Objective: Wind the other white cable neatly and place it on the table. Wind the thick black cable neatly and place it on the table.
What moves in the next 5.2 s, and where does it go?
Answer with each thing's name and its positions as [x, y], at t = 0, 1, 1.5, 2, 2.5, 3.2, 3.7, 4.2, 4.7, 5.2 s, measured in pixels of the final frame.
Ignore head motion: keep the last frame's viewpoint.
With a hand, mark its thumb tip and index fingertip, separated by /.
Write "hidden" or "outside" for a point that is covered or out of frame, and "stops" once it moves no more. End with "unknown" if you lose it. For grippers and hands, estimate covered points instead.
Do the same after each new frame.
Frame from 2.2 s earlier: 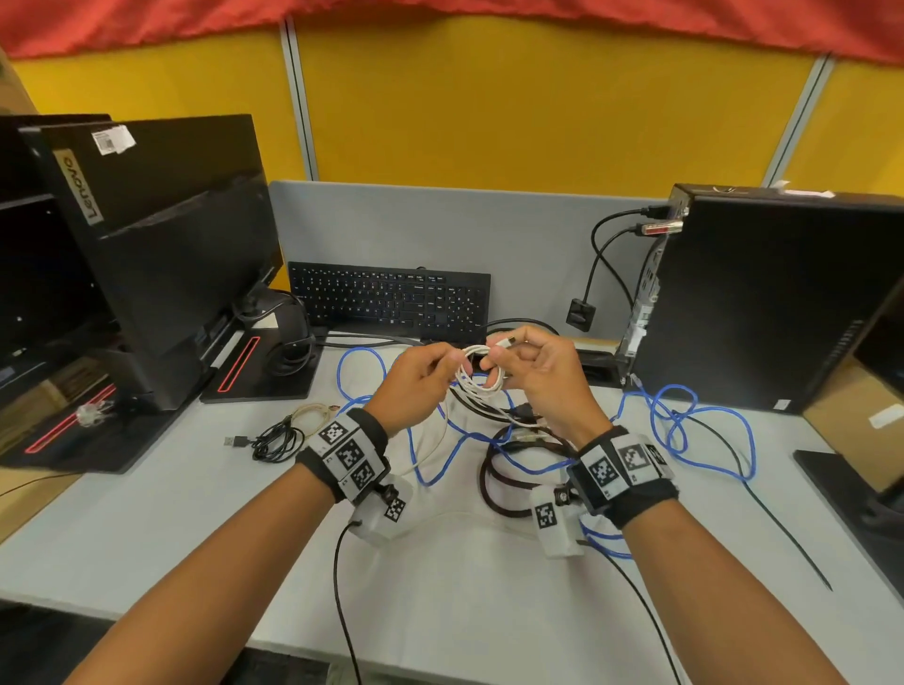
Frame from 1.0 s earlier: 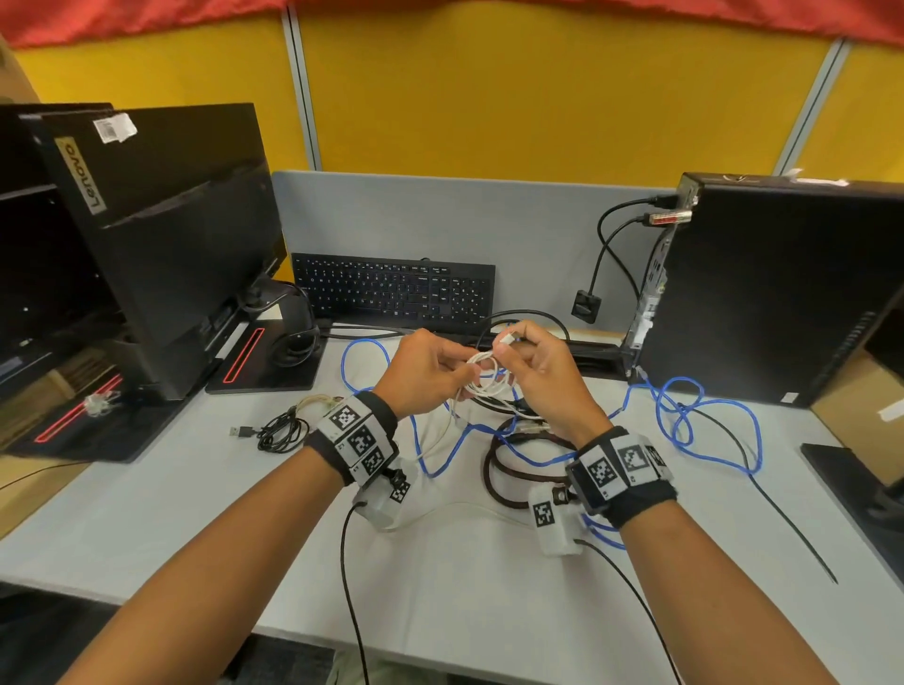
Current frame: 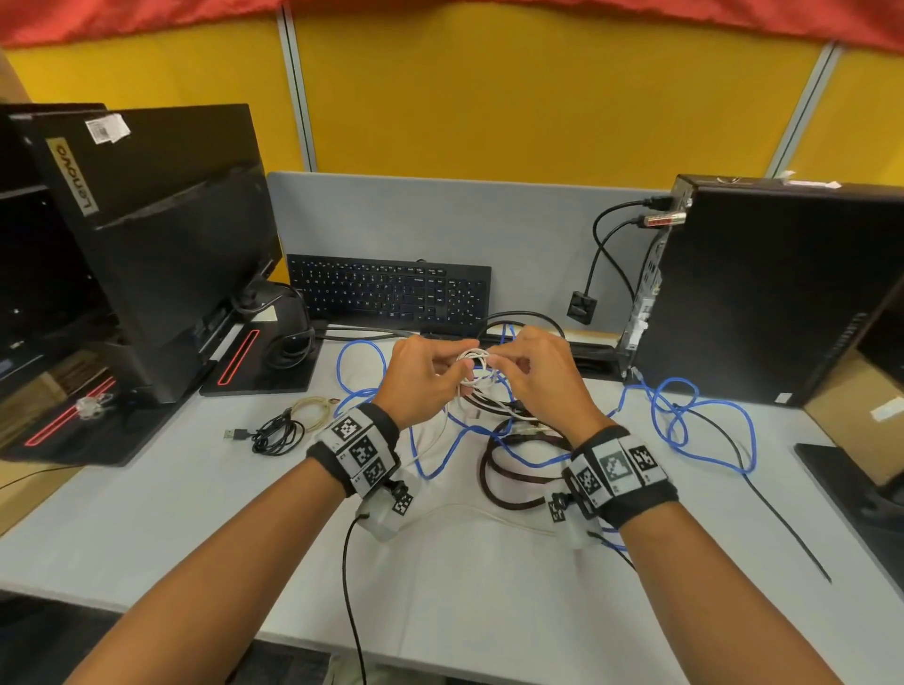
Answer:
thin white USB cable: [477, 367] [490, 359] [489, 360] [471, 359] [468, 352] [330, 407] [297, 467] stops
long blue network cable: [494, 438] [494, 438] [494, 438] [494, 438] [494, 438] [494, 438] [494, 438] [494, 438] [531, 416] [573, 395]
long beige-grey cable: [428, 446] [428, 446] [428, 446] [428, 446] [428, 446] [383, 488] [365, 504] [384, 506] [444, 520] [444, 520]
left hand: [468, 361]/[473, 341] [478, 356]/[481, 358] [473, 348]/[473, 349] [460, 351]/[459, 353] [459, 346]/[456, 345] [317, 389]/[321, 394] [284, 429]/[269, 435] [451, 414]/[443, 419] [484, 374]/[481, 385] [509, 334]/[509, 339]
right hand: [490, 355]/[489, 364] [490, 352]/[505, 328] [471, 355]/[482, 327] [472, 352]/[467, 351] [460, 366]/[474, 344] [407, 386]/[410, 374] [403, 415]/[406, 409] [508, 397]/[503, 390] [576, 424]/[552, 429] [644, 429]/[624, 439]

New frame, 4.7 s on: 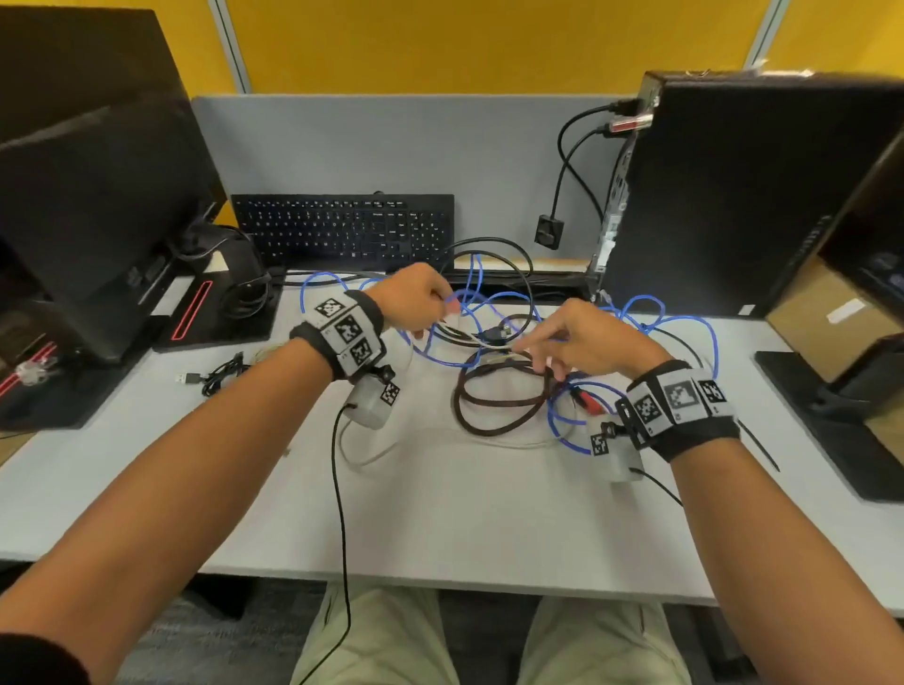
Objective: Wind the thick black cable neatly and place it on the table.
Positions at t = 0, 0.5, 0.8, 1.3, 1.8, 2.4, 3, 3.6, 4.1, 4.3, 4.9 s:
thick black HDMI cable: [487, 282] [487, 282] [487, 282] [466, 279] [493, 173] [502, 90] outside [429, 164] [498, 55] [494, 44] outside
long blue network cable: [487, 332] [524, 306] [497, 344] [471, 349] [529, 338] stops
left hand: [448, 304]/[447, 316] [470, 258]/[471, 265] [429, 353]/[428, 358] [448, 383]/[442, 390] [438, 239]/[434, 228] outside/[467, 41] outside/[464, 2] [436, 70]/[439, 88] [419, 63]/[377, 99] [374, 63]/[346, 108] [344, 147]/[337, 188]
right hand: [543, 347]/[519, 354] [610, 347]/[591, 358] [541, 282]/[534, 295] [494, 327]/[487, 321] [555, 79]/[547, 79] outside [519, 48]/[520, 70] [457, 183]/[452, 190] [541, 127]/[560, 137] [544, 196]/[571, 204] [560, 111]/[562, 126]

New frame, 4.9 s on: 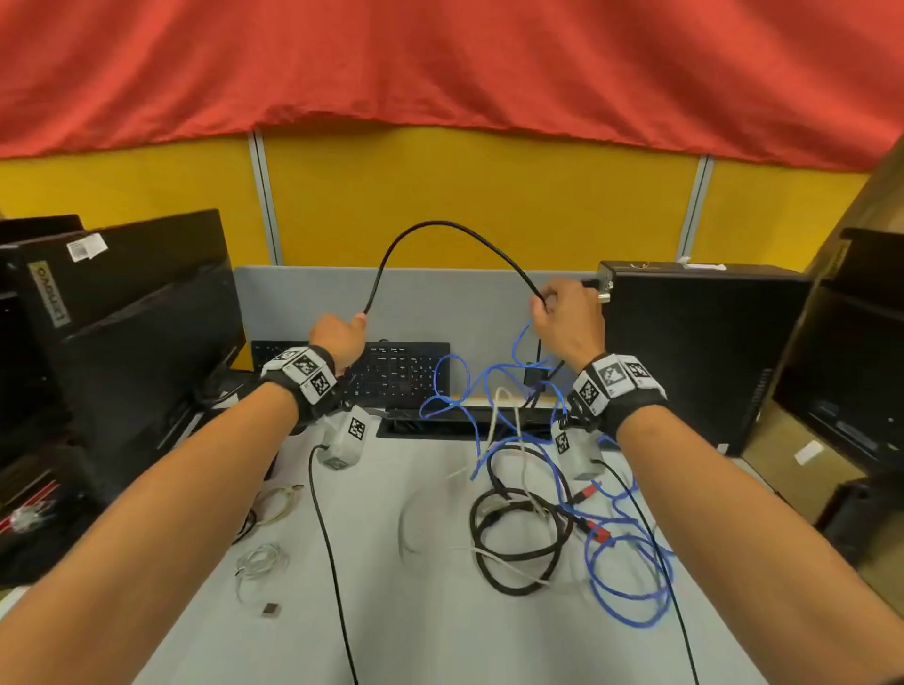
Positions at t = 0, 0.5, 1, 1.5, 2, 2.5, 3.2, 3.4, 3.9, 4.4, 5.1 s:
thick black HDMI cable: [452, 225] [476, 224] [450, 266] [452, 296] [473, 321] [493, 328] [490, 329] [498, 329] [431, 268] [479, 401] [524, 323]
left hand: [362, 316]/[353, 347] [399, 344]/[402, 362] [411, 327]/[417, 343] [404, 304]/[405, 325] [428, 357]/[418, 378] [486, 325]/[476, 348] [482, 328]/[471, 348] [495, 320]/[480, 338] [383, 252]/[381, 261] [449, 296]/[459, 313] [512, 326]/[480, 344]
right hand: [537, 296]/[539, 306] [578, 278]/[583, 284] [534, 399]/[548, 386] [568, 357]/[564, 376] [560, 311]/[557, 291] [535, 319]/[533, 313] [567, 322]/[561, 317] [544, 320]/[534, 313] [574, 324]/[567, 315] [535, 381]/[512, 378] [549, 324]/[541, 317]

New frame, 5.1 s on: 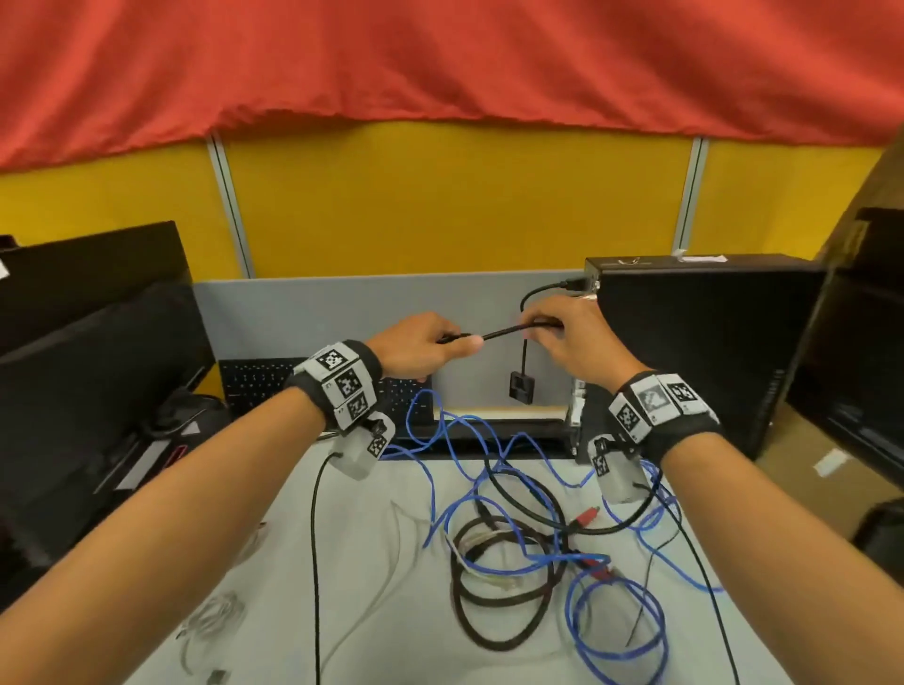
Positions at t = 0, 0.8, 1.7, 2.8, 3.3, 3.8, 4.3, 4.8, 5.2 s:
thick black HDMI cable: [497, 333] [485, 391] [374, 326] [446, 367] [342, 376] [372, 385] [462, 442] [406, 353] [396, 476]
left hand: [482, 338]/[447, 360] [473, 387]/[443, 393] [332, 298]/[321, 309] [443, 374]/[411, 404] [296, 356]/[296, 396] [344, 354]/[342, 395] [430, 414]/[440, 440] [347, 387]/[340, 427] [424, 419]/[400, 470]
right hand: [527, 332]/[519, 324] [477, 266]/[497, 316] [505, 407]/[502, 404] [505, 349]/[528, 354] [534, 407]/[542, 364] [490, 492]/[487, 499] [502, 448]/[475, 443] [534, 419]/[532, 417] [420, 466]/[411, 432]

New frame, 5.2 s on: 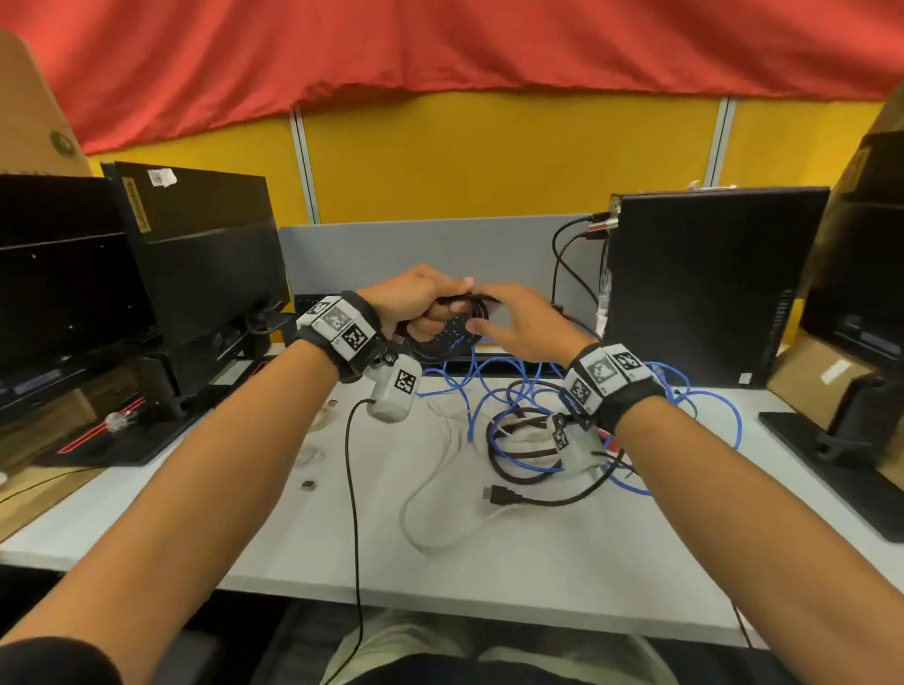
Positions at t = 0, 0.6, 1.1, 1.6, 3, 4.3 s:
thick black HDMI cable: [449, 325] [448, 315] [425, 282] [475, 285] [452, 383] [445, 224]
left hand: [472, 277]/[454, 308] [468, 270]/[445, 299] [386, 279]/[365, 295] [462, 299]/[452, 321] [481, 326]/[468, 373] [373, 266]/[346, 286]
right hand: [467, 321]/[460, 301] [465, 306]/[470, 298] [536, 361]/[547, 370] [567, 275]/[557, 315] [523, 313]/[521, 328] [545, 296]/[526, 286]

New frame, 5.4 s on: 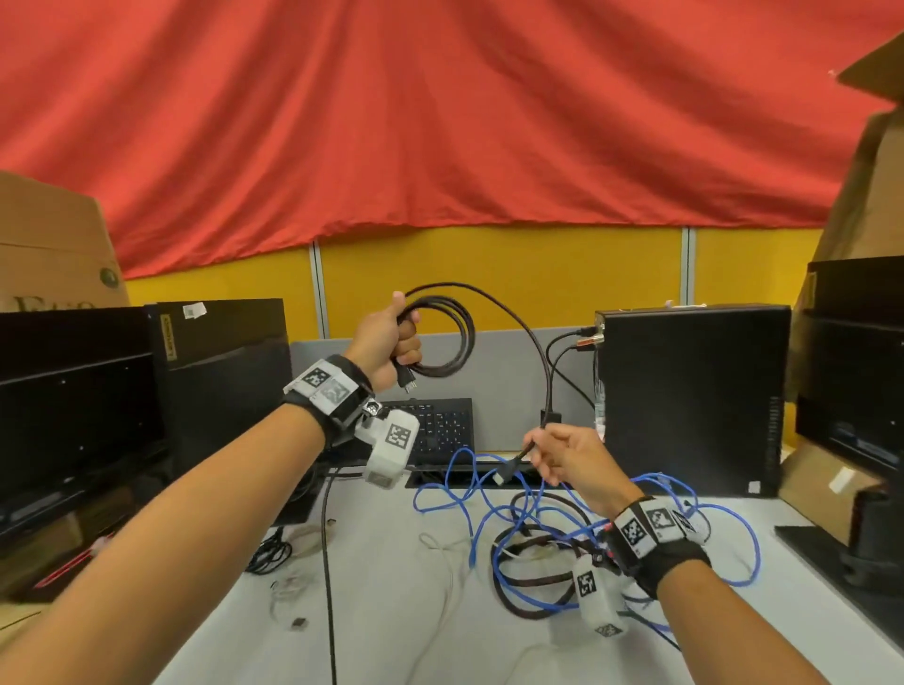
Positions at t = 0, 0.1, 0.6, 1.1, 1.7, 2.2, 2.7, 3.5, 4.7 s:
thick black HDMI cable: [438, 333] [456, 361] [490, 398] [467, 404] [440, 314] [469, 307] [489, 334] [481, 333] [498, 373]
left hand: [398, 294]/[416, 322] [423, 314]/[434, 342] [450, 351]/[463, 383] [441, 345]/[454, 388] [378, 261]/[402, 313] [437, 241]/[439, 295] [445, 271]/[457, 324] [447, 295]/[444, 323] [459, 332]/[462, 358]
right hand: [534, 431]/[523, 443] [538, 413]/[525, 425] [526, 366]/[501, 400] [482, 454]/[486, 432] [537, 497]/[537, 485] [479, 419]/[458, 384] [481, 373]/[485, 366] [487, 407]/[490, 374] [542, 382]/[527, 384]

